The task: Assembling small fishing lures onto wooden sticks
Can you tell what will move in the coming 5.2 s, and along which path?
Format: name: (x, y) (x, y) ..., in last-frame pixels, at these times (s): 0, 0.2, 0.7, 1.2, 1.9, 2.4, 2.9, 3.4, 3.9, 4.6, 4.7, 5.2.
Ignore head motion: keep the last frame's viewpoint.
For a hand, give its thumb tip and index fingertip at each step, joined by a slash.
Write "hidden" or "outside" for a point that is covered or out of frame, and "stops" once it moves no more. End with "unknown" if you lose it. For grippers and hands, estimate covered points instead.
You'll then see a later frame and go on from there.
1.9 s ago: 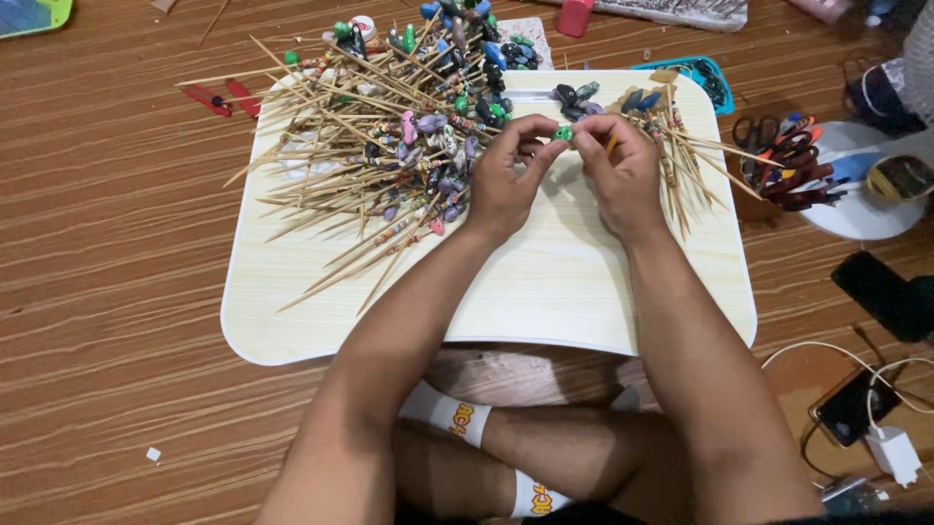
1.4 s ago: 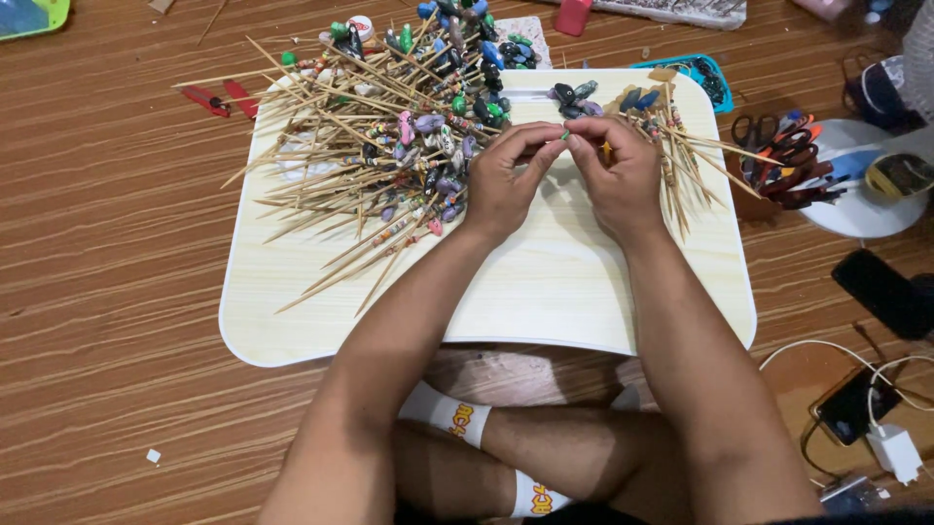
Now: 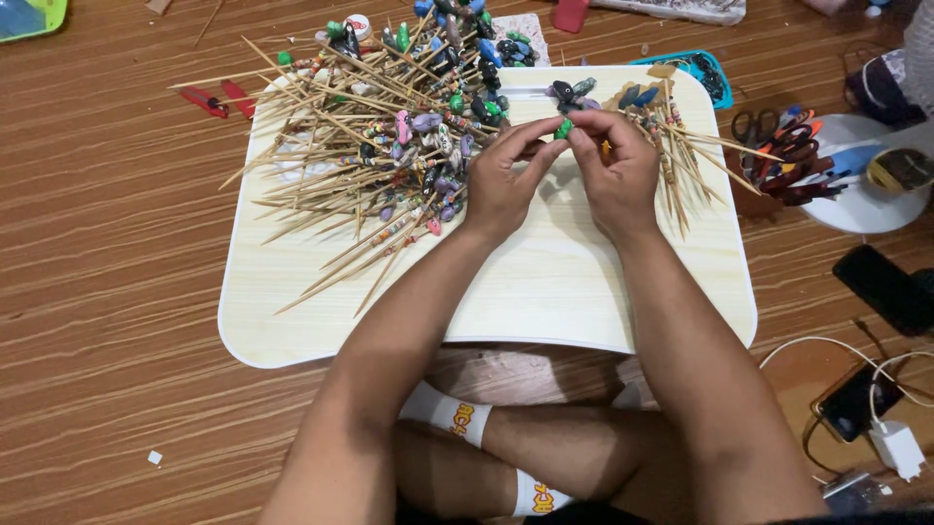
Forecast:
left hand: (562, 145)/(558, 120) (561, 142)/(561, 125) (557, 137)/(555, 126) (555, 141)/(559, 120) (565, 138)/(549, 106) (567, 144)/(561, 119) (565, 142)/(564, 128) (568, 146)/(558, 124) (563, 147)/(547, 122) (559, 143)/(554, 124) (556, 140)/(551, 121) (556, 138)/(549, 103)
right hand: (573, 129)/(570, 116) (567, 134)/(569, 124) (570, 128)/(564, 121) (565, 135)/(567, 120) (580, 133)/(579, 127) (579, 133)/(573, 118) (568, 141)/(573, 129) (575, 130)/(574, 123) (569, 140)/(566, 124) (569, 132)/(567, 120) (572, 136)/(566, 121) (582, 123)/(576, 137)

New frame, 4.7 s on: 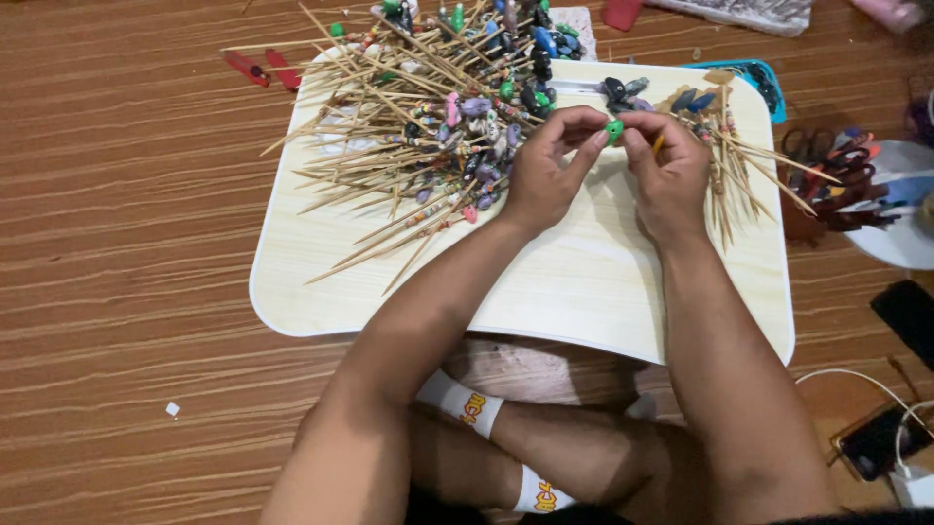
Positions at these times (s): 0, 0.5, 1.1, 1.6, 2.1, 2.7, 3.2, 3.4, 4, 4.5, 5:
left hand: (609, 137)/(606, 117) (609, 134)/(607, 98) (610, 132)/(612, 98) (609, 133)/(611, 103) (606, 131)/(613, 108) (611, 139)/(610, 97) (608, 139)/(609, 102) (609, 139)/(608, 101) (590, 127)/(602, 89) (601, 132)/(605, 89) (608, 130)/(601, 91)
right hand: (625, 134)/(620, 119) (637, 121)/(628, 135) (631, 121)/(627, 114) (608, 134)/(622, 121) (621, 129)/(624, 125) (618, 131)/(626, 119) (625, 120)/(623, 119) (617, 129)/(619, 123) (610, 146)/(619, 120) (607, 139)/(621, 120) (612, 130)/(620, 118)

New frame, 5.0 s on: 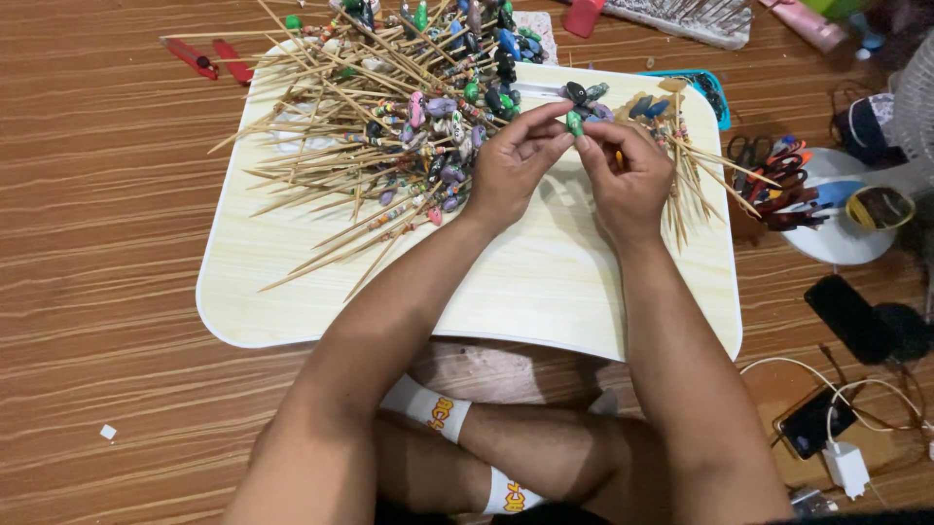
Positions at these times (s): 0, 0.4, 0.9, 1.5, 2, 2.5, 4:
green speckled lure: (575, 124) (568, 130) (569, 132) (569, 130) (586, 132) (618, 120) (633, 116)
small yellow-handled tool: (619, 156) (616, 160) (614, 160) (612, 150) (628, 156) (654, 124) (575, 128)
left hand: (572, 139)/(565, 101) (567, 139)/(562, 112) (563, 136)/(559, 108) (560, 137)/(567, 107) (576, 137)/(580, 117) (562, 137)/(565, 127) (545, 153)/(563, 176)
right hand: (576, 139)/(583, 128) (572, 139)/(578, 133) (564, 150)/(579, 132) (582, 141)/(574, 119) (588, 139)/(593, 132) (622, 129)/(637, 127) (536, 131)/(543, 101)

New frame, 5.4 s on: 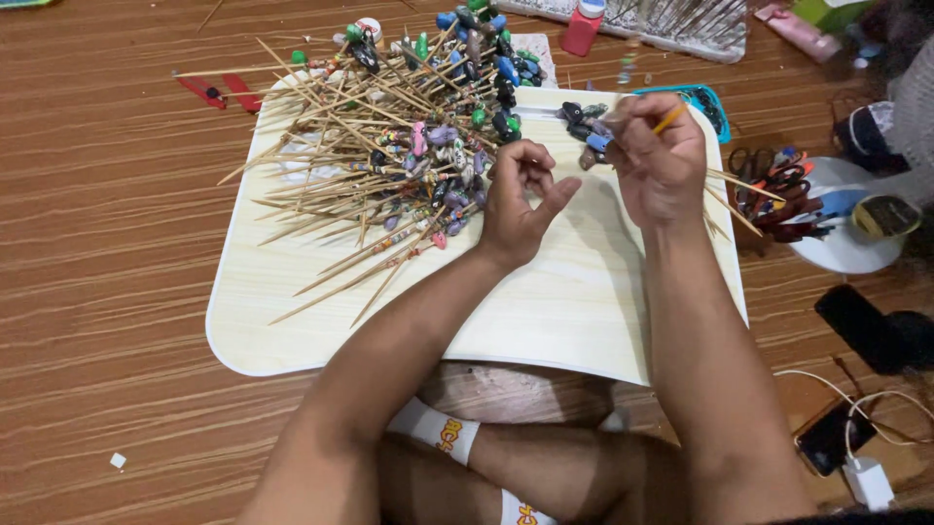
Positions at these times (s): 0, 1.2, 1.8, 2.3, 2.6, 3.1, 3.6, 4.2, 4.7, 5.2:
small yellow-handled tool: (667, 120) (599, 175) (606, 179) (596, 181) (591, 171) (586, 160) (595, 175) (591, 182) (587, 180) (594, 187)
beaded wooden stick: (630, 51) (652, 83) (713, 142) (696, 208) (701, 196) (732, 161) (657, 255) (693, 237) (685, 235) (669, 259)
brown and white lure: (616, 122) (566, 159) (565, 164) (577, 173) (573, 166) hidden hidden hidden hidden hidden
left hand: (573, 185)/(547, 158) (572, 170)/(576, 143) (572, 172)/(578, 145) (576, 177)/(593, 155) (572, 172)/(584, 145) (582, 167)/(598, 140) (581, 171)/(600, 152) (584, 183)/(595, 168) (583, 182)/(591, 158) (593, 199)/(591, 172)
right hand: (635, 127)/(644, 113) (578, 170)/(580, 161) (584, 180)/(599, 166) (598, 190)/(600, 179) (598, 183)/(593, 179) (606, 180)/(607, 174) (603, 187)/(607, 175) (586, 193)/(595, 195) (580, 188)/(588, 187) (579, 191)/(591, 170)

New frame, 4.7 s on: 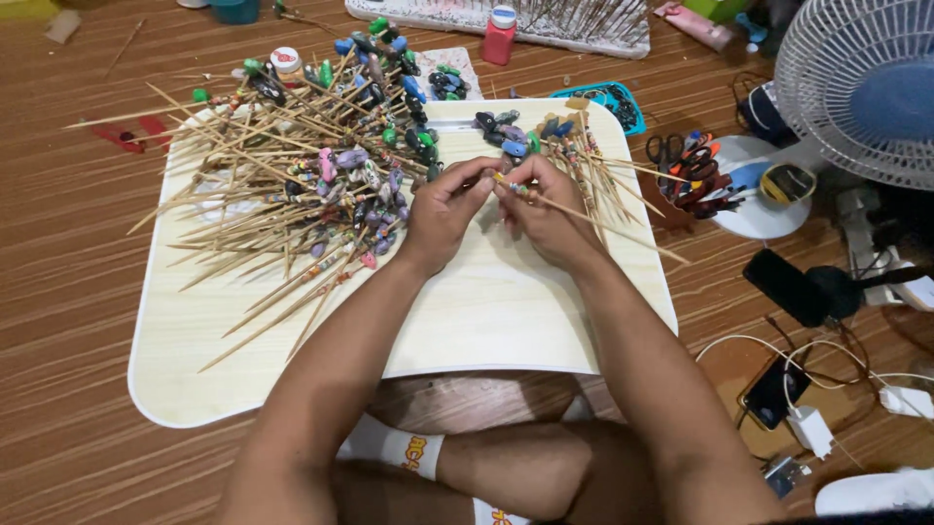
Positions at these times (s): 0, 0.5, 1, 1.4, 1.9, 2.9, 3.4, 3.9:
small yellow-handled tool: (501, 179) (506, 186) (511, 182) (516, 179) (495, 164) (497, 202) (507, 199) (536, 186)
beaded wooden stick: (591, 220) (581, 244) (536, 255) (484, 211) (486, 192) (560, 147) (601, 122) (507, 91)
brown and white lure: hidden hidden hidden hidden hidden hidden (483, 168) (508, 181)
left hand: (493, 182)/(498, 159) (506, 197)/(501, 172) (505, 204)/(512, 183) (484, 178)/(482, 162) (480, 176)/(478, 165) (498, 187)/(499, 187) (491, 173)/(474, 178) (494, 186)/(490, 168)
right hand: (494, 188)/(502, 186) (493, 191)/(501, 170) (505, 188)/(504, 185) (483, 195)/(491, 148) (478, 189)/(491, 143) (478, 201)/(507, 207) (480, 188)/(496, 192) (512, 206)/(500, 162)

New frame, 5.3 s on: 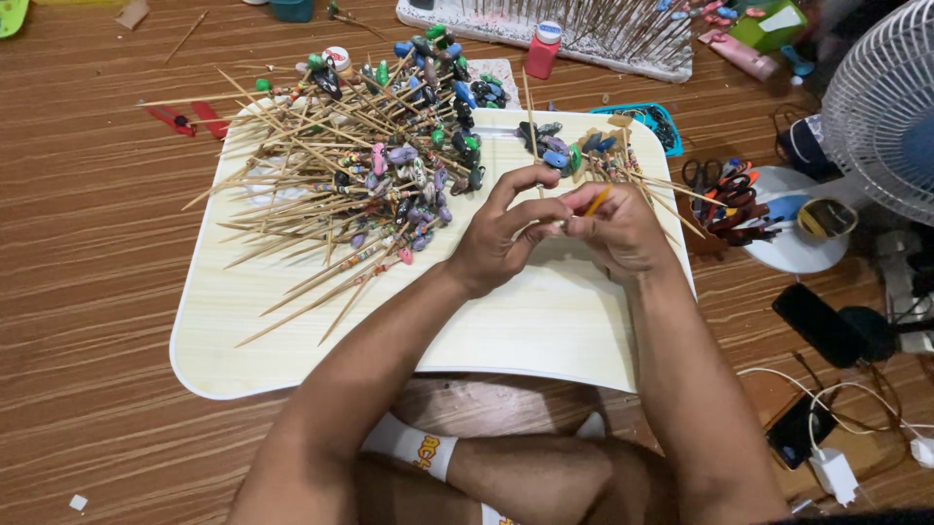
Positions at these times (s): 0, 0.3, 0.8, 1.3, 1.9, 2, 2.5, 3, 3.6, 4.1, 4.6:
small yellow-handled tool: (597, 201) (594, 204) (588, 194) (678, 179) (574, 197) (570, 212) hidden hidden (557, 205) (568, 208) (578, 206)
beaded wooden stick: (533, 139) (532, 136) (530, 133) (532, 104) (544, 195) (549, 201) (617, 175) (601, 184) hidden hidden hidden
brown and white lure: (560, 225) (561, 227) (555, 212) (647, 174) (560, 204) (555, 215) hidden hidden (532, 195) (538, 210) (544, 216)
left hand: (556, 225)/(570, 210) (558, 229)/(572, 213) (556, 217)/(565, 194) (505, 180)/(501, 179) (488, 175)/(487, 144) (491, 173)/(486, 137) (542, 205)/(526, 154) (550, 209)/(544, 193) (542, 199)/(526, 193) (547, 216)/(532, 203) (542, 211)/(534, 192)
right hand: (568, 230)/(571, 210) (560, 229)/(560, 212) (557, 210)/(559, 199) (649, 166)/(646, 167) (560, 199)/(562, 201) (559, 213)/(560, 212) (619, 203)/(626, 198) (596, 209)/(628, 194) (535, 197)/(534, 190) (533, 212)/(527, 217) (560, 205)/(554, 218)

